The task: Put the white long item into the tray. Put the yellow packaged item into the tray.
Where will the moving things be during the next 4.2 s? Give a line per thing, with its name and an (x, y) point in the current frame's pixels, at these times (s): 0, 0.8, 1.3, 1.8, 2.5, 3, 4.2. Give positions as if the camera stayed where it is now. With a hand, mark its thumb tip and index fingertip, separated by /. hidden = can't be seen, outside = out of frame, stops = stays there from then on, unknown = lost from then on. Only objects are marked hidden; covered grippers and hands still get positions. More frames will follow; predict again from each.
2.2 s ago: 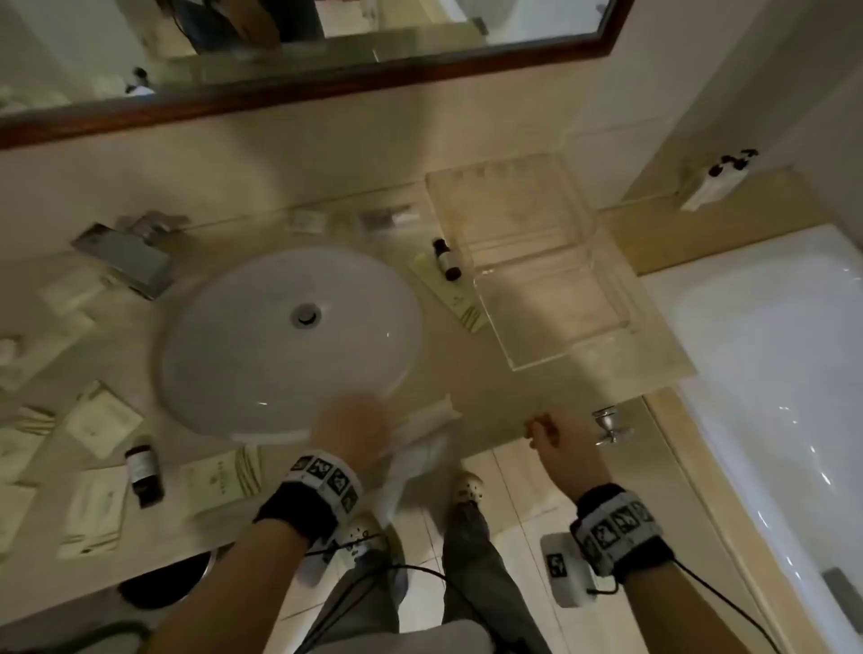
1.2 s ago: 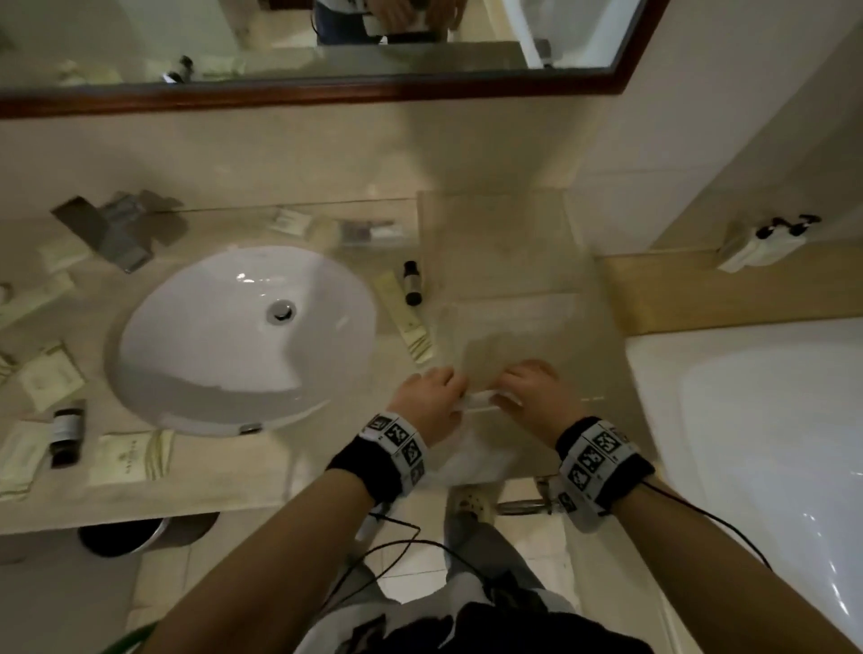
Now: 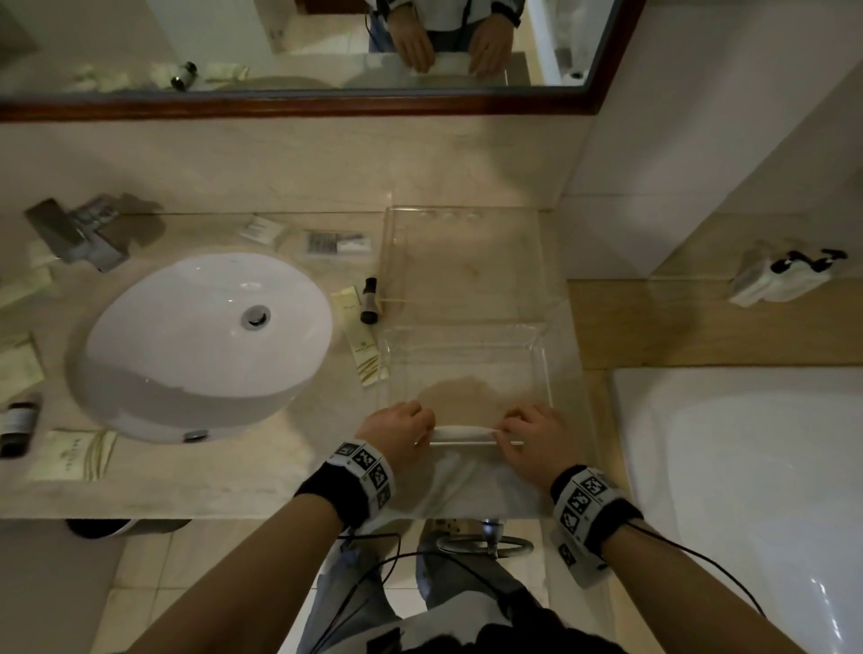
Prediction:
long yellow packet: (359, 334) (348, 312) (353, 286) (476, 426) (452, 430) hidden hidden
left hand: (432, 428)/(428, 423) (372, 337)/(353, 336) (349, 317)/(342, 321) (453, 428)/(460, 416) (437, 390)/(429, 375) (261, 369)/(263, 367) outside
right hand: (496, 434)/(498, 441) (482, 338)/(480, 348) (499, 341)/(494, 352) (491, 401)/(487, 403) (458, 378)/(465, 388) (333, 344)/(337, 349) outside

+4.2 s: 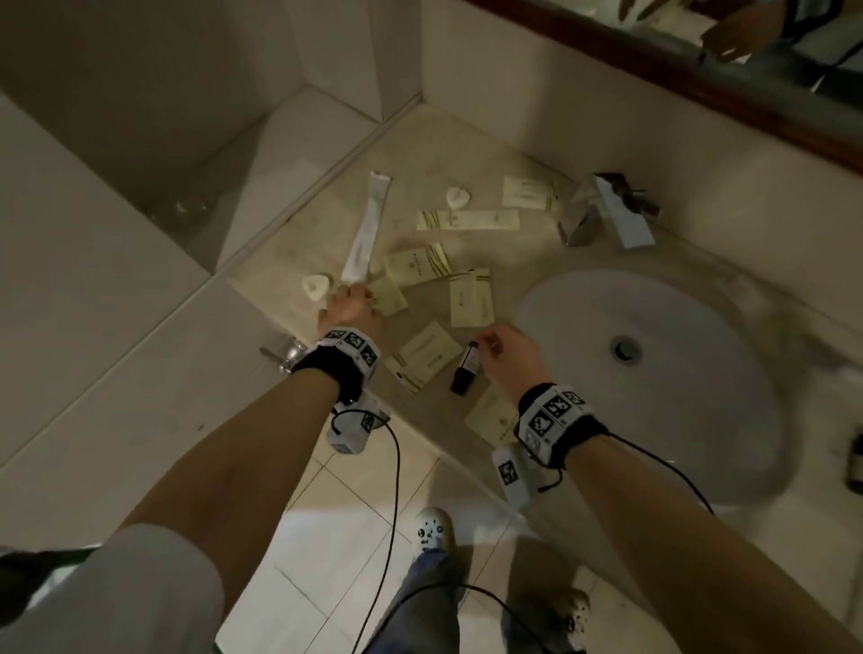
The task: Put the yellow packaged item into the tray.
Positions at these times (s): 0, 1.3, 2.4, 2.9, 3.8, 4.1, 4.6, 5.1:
long white packet: (367, 229) (367, 229) (367, 229) (367, 229) (485, 197) (572, 269) (707, 410) (849, 558)
long yellow packet: (468, 220) (478, 221) (468, 228) (488, 243) (511, 232) (585, 277) (794, 476) outside
left hand: (371, 308)/(364, 293) (457, 229)/(446, 213) (441, 233)/(432, 222) (470, 262)/(462, 274) (461, 223)/(452, 228) (576, 278)/(552, 293) (790, 520)/(758, 504) outside
right hand: (482, 341)/(476, 340) (539, 262)/(531, 266) (520, 285)/(514, 290) (475, 236)/(469, 252) (502, 237)/(483, 242) (585, 281)/(571, 278) (777, 492)/(737, 470) outside

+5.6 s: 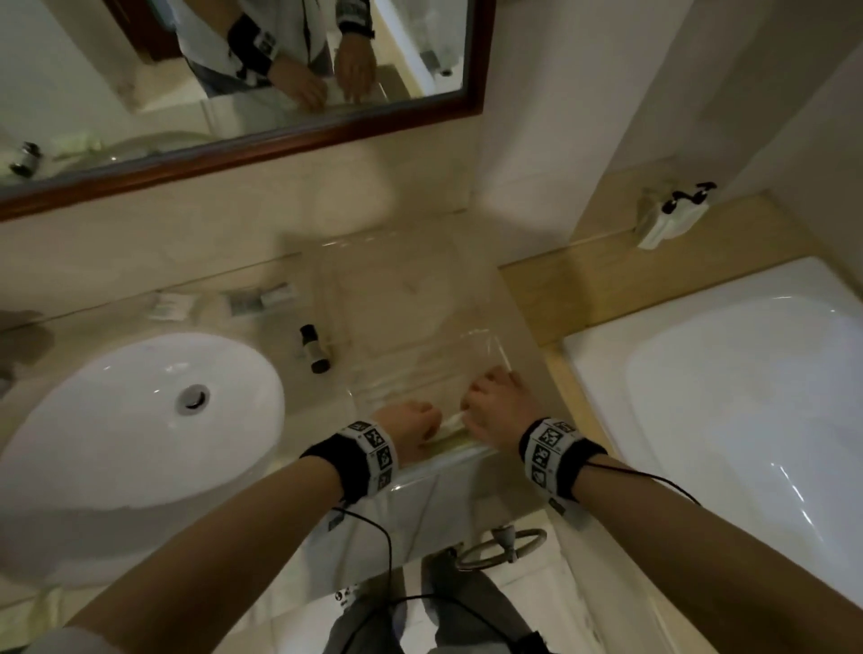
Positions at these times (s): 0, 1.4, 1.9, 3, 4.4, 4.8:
long white packet: (450, 425) (421, 429) (441, 440) (440, 442) (433, 431) (404, 434)
long yellow packet: (452, 438) (439, 450) stops
left hand: (433, 443)/(427, 431) (399, 441)/(398, 406) (422, 436)/(408, 439) (417, 451)/(409, 439) (405, 418)/(405, 414) (366, 428)/(369, 417)
right hand: (463, 413)/(466, 405) (440, 421)/(433, 415) (449, 418)/(459, 420) (468, 437)/(469, 428) (451, 400)/(450, 399) (417, 393)/(419, 392)

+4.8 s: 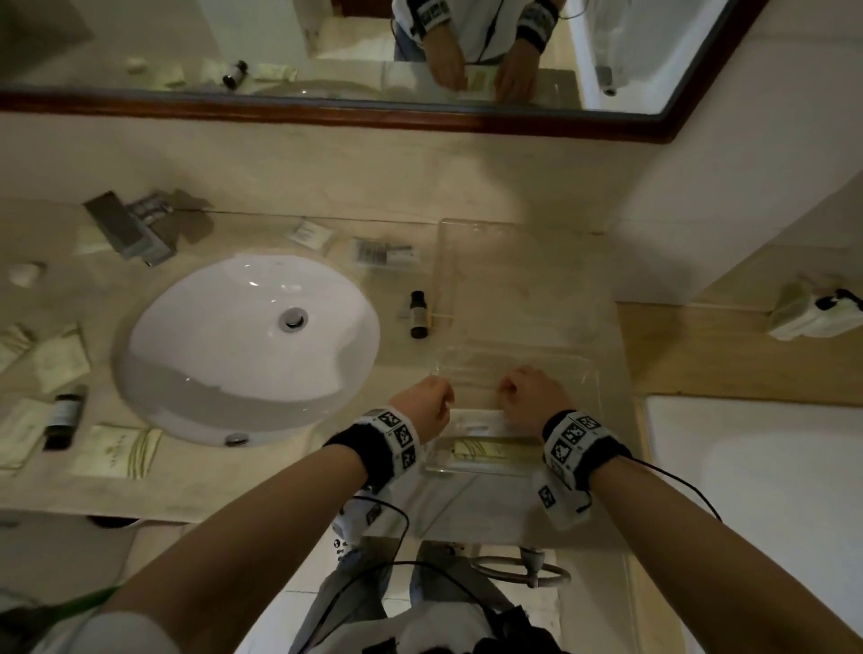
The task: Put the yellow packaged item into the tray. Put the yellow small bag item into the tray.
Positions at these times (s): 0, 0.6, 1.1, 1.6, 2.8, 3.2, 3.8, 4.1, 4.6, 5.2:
long white packet: (477, 423) (513, 415) (504, 441) (506, 444) (508, 441) (510, 435) (509, 442) (508, 441) (505, 438) hidden
left hand: (446, 403)/(449, 395) (480, 410)/(481, 396) (462, 429)/(462, 422) (471, 431)/(459, 427) (479, 423)/(473, 417) (480, 412)/(475, 410) (475, 429)/(470, 418) (472, 430)/(470, 420) (473, 403)/(471, 403) (389, 368)/(395, 350)
right hand: (503, 391)/(502, 390) (537, 427)/(534, 418) (540, 445)/(535, 437) (543, 445)/(546, 445) (545, 435)/(546, 433) (548, 432)/(544, 426) (546, 446)/(545, 434) (545, 440)/(547, 437) (548, 419)/(548, 415) (421, 332)/(419, 318)

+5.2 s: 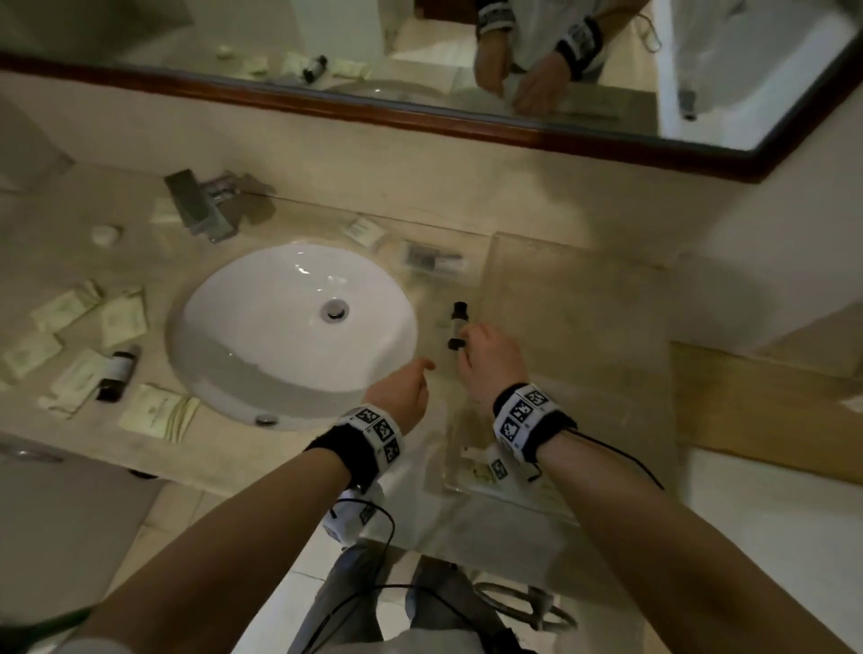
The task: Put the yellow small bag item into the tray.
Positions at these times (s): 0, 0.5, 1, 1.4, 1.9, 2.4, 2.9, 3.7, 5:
small yellow sachet: (159, 413) (159, 413) (159, 413) (175, 412) (192, 415) (157, 359) (163, 353) (126, 336) (237, 317)
small yellow sachet: (76, 380) (76, 380) (76, 380) (80, 370) (92, 377) (99, 354) (129, 362) hidden hidden
small yellow sachet: (27, 355) (27, 355) (27, 355) (27, 355) (27, 355) (27, 355) (27, 355) (49, 346) hidden
small yellow sachet: (123, 317) (123, 317) (123, 317) (123, 317) (123, 317) (123, 317) (123, 317) (123, 317) (133, 302)
left hand: (423, 378)/(432, 360) (294, 379)/(295, 364) (212, 359)/(214, 352) (67, 389)/(55, 377) (82, 392)/(53, 378) (99, 361)/(104, 361) (105, 345)/(118, 348) (32, 356)/(12, 341) (141, 315)/(123, 288)
right hand: (461, 346)/(461, 331) (399, 325)/(409, 308) (283, 348)/(286, 347) (117, 403)/(149, 372) (142, 408)/(164, 392) (95, 336)/(126, 351) (105, 320)/(164, 313) (64, 302)/(102, 319) (187, 281)/(209, 303)

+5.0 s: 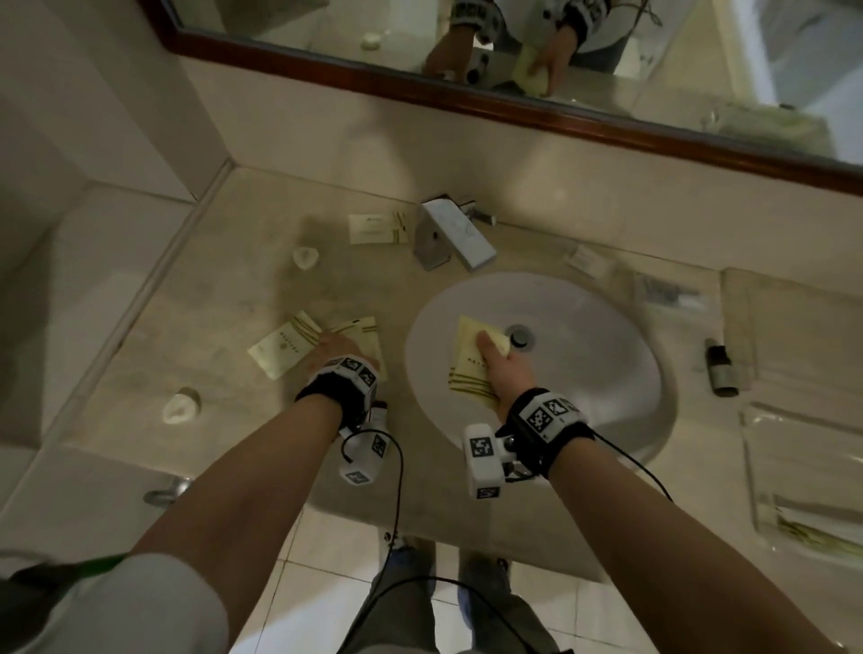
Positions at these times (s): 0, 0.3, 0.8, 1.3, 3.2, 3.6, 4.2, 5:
small yellow sachet: (476, 359) (438, 349) (401, 352) (432, 330) (783, 476) outside outside outside
small yellow sachet: (361, 342) (332, 332) (303, 338) (357, 279) (726, 424) (769, 438) (821, 455) (839, 475)
left hand: (376, 358)/(342, 324) (336, 329)/(306, 319) (305, 351)/(277, 322) (363, 279)/(341, 248) (774, 457)/(716, 415) (795, 441)/(755, 440) (833, 455)/(790, 438) (854, 479)/(796, 437)
right hand: (475, 330)/(474, 350) (437, 318)/(439, 342) (403, 324)/(409, 346) (434, 290)/(447, 334) (790, 435)/(728, 447) outside/(815, 451) outside outside

